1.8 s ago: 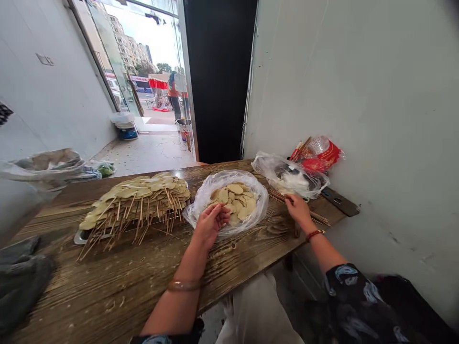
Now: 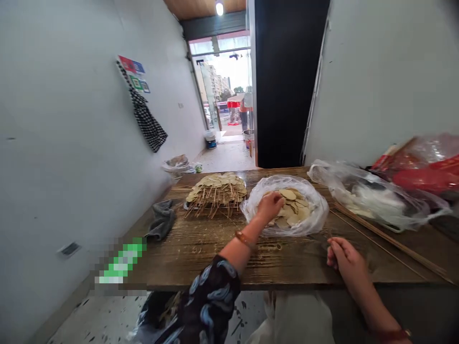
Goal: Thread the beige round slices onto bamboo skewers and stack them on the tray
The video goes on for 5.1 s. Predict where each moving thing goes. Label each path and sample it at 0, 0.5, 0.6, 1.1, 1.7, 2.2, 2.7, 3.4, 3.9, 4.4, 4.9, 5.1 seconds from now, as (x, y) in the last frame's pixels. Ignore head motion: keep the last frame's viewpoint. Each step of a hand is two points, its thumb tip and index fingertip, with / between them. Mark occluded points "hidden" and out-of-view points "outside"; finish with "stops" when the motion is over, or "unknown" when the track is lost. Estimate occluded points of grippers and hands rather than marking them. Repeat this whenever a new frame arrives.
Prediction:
bamboo skewer: (332, 243) (330, 238) (331, 238) (332, 233) (328, 236) (294, 229) (294, 231) (285, 233) stops
beige round slice: hidden hidden hidden hidden (276, 216) (266, 209) (276, 213) (268, 203) (274, 208) (270, 207) (268, 212) (270, 212)
left hand: (281, 201)/(282, 200) (290, 195)/(289, 193) (290, 196)/(289, 193) (283, 208)/(285, 200) (275, 216)/(277, 216) (267, 213)/(269, 208) (277, 216)/(275, 216) (273, 207)/(270, 205) (277, 211)/(276, 209) stops
right hand: (328, 241)/(325, 242) (331, 242)/(326, 243) (331, 241)/(326, 242) (331, 239)/(326, 240) (329, 240)/(325, 241) (296, 240)/(291, 233) (299, 242)/(293, 236) (292, 245)/(285, 237) stops

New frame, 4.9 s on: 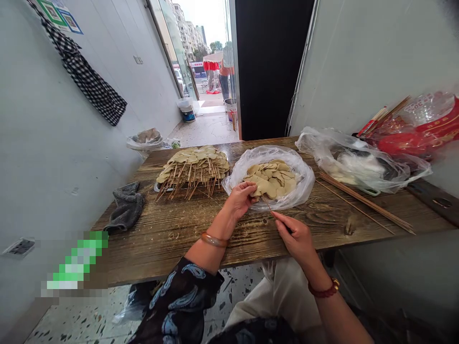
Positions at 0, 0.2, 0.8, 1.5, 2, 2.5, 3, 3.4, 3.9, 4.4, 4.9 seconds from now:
bamboo skewer: (271, 211) (272, 211) (274, 212) (284, 209) (285, 211) (282, 213) (276, 215) stops
beige round slice: (252, 189) (254, 189) (259, 189) (282, 203) (282, 203) (279, 206) (273, 210) stops
beige round slice: hidden hidden hidden hidden hidden (264, 180) (257, 183) (256, 182) (258, 182) (260, 181) (256, 185)
left hand: (260, 187)/(256, 187) (261, 187)/(257, 186) (262, 189)/(259, 189) (270, 193)/(271, 193) (267, 191)/(272, 190) (268, 177)/(266, 178) (258, 183)/(256, 181) (256, 184)/(256, 181) (259, 184)/(256, 182) stops
right hand: (278, 222)/(269, 214) (278, 222)/(269, 213) (280, 220)/(272, 214) (286, 213)/(282, 218) (286, 213)/(281, 216) (284, 215)/(279, 219) (279, 219)/(275, 223) stops

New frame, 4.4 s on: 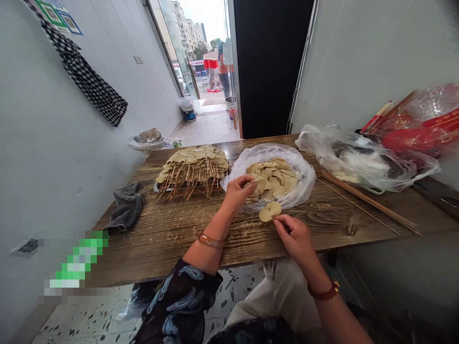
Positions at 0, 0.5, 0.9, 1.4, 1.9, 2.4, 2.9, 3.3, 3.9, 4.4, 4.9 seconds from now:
bamboo skewer: (273, 217) (273, 217) (273, 216) (276, 215) (276, 215) (276, 213) (288, 210) (287, 209) (275, 217) stops
beige round slice: (270, 211) (270, 212) (271, 211) (273, 209) (274, 209) (273, 206) (288, 203) (287, 203) (272, 212) stops
beige round slice: (258, 181) (255, 185) (259, 186) (266, 191) (273, 197) (272, 194) (286, 192) (285, 193) (268, 202) stops
beige round slice: hidden hidden hidden hidden hidden hidden hidden (253, 189) (250, 180) (251, 178) (253, 181)
left hand: (259, 185)/(256, 184) (256, 184)/(254, 184) (260, 185)/(257, 185) (267, 193)/(263, 193) (273, 195)/(273, 196) (272, 194)/(271, 197) (254, 179)/(255, 180) (258, 197)/(258, 194) (249, 180)/(250, 179) (250, 180)/(248, 179) (254, 184)/(254, 182)
right hand: (276, 221)/(273, 225) (276, 222)/(272, 224) (276, 221)/(272, 223) (279, 219)/(275, 222) (279, 219)/(275, 223) (282, 219)/(276, 221) (291, 216)/(285, 214) (290, 216)/(285, 215) (278, 222)/(274, 224) stops

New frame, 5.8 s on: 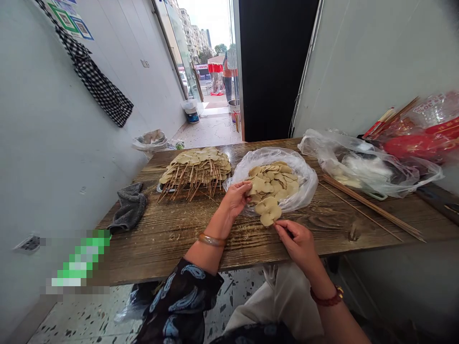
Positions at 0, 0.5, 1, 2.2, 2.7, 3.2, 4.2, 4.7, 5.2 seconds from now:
bamboo skewer: (273, 222) (275, 220) (275, 220) (280, 218) (280, 216) (276, 215) (298, 211) (305, 210) (304, 210)
beige round slice: (271, 216) (272, 215) (272, 215) (277, 212) (277, 212) (271, 205) (297, 205) (303, 205) (303, 206)
beige round slice: (267, 206) (268, 205) (268, 205) (273, 203) (274, 202) (269, 197) (295, 197) (302, 196) (303, 198)
beige round slice: (255, 186) (258, 186) (261, 187) (271, 194) (273, 193) (264, 190) (292, 188) (301, 188) (301, 189)
left hand: (255, 186)/(253, 185) (258, 186)/(257, 186) (258, 187)/(255, 186) (271, 196)/(265, 193) (272, 196)/(273, 194) (268, 190)/(267, 188) (252, 179)/(254, 182) (252, 184)/(253, 182) (257, 184)/(263, 183)
right hand: (278, 227)/(272, 229) (279, 225)/(274, 228) (279, 224)/(274, 227) (283, 222)/(278, 226) (283, 222)/(277, 222) (280, 223)/(274, 221) (300, 216)/(296, 216) (307, 216)/(301, 216) (307, 216)/(300, 216)

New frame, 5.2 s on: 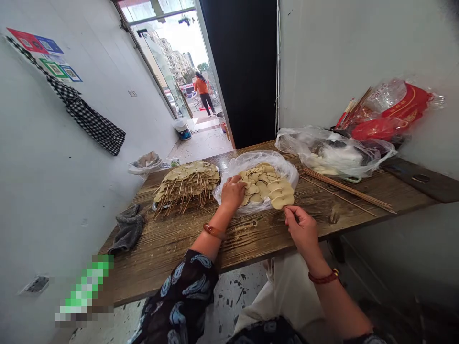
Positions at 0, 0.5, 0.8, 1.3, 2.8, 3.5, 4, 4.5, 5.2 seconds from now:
bamboo skewer: (284, 204) (277, 213) (270, 219) (269, 221) (270, 220) (269, 220) (270, 222) (269, 221) (271, 218)
beige round slice: (283, 202) (274, 209) (267, 217) stops
beige round slice: (281, 194) (270, 201) (262, 209) (262, 211) (263, 210) (262, 211) (262, 212) (262, 211) (265, 208)
beige round slice: (279, 186) (265, 194) (257, 202) (258, 204) (259, 204) (258, 204) (258, 205) (258, 205) (260, 201)
beige round slice: (242, 184) (244, 186) (241, 186) (237, 185) (240, 186) (240, 187) (241, 188) (243, 188) (252, 192)
left hand: (243, 188)/(248, 187) (242, 184)/(239, 185) (240, 186)/(235, 186) (237, 186)/(232, 185) (241, 190)/(238, 187) (240, 188)/(238, 188) (240, 188)/(239, 188) (243, 189)/(241, 189) (249, 191)/(248, 189)
right hand: (286, 210)/(283, 211) (280, 216)/(276, 218) (274, 222)/(272, 227) (273, 224)/(271, 227) (274, 224)/(271, 226) (273, 225)/(271, 227) (274, 225)/(271, 226) (273, 225)/(270, 226) (275, 222)/(273, 224)

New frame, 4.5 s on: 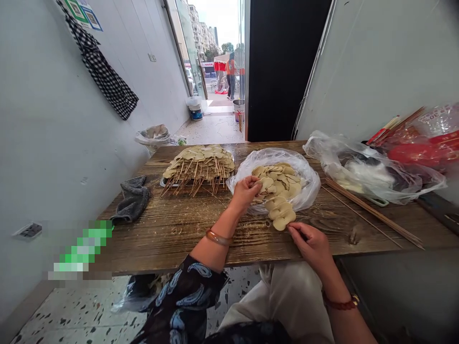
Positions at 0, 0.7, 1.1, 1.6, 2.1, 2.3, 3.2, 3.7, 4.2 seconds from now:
beige round slice: (284, 221) (287, 219) (286, 218) (279, 218) (282, 217) (284, 214) (286, 205) (285, 207) (282, 209)
beige round slice: (280, 212) (283, 210) (282, 209) (275, 209) (277, 208) (281, 205) (284, 196) (283, 199) (281, 199)
beige round slice: (277, 204) (280, 201) (278, 200) (272, 201) (274, 200) (278, 196) (283, 189) (281, 192) (279, 192)
beige round slice: (265, 183) (274, 190) (272, 188) (268, 187) (272, 189) (275, 185) (282, 182) (279, 185) (278, 185)
left hand: (265, 184)/(262, 184) (272, 188)/(269, 186) (267, 183)/(272, 186) (269, 186)/(270, 187) (270, 186)/(272, 188) (266, 182)/(272, 186) (285, 200)/(286, 190) (290, 204)/(289, 194) (287, 200)/(284, 191)

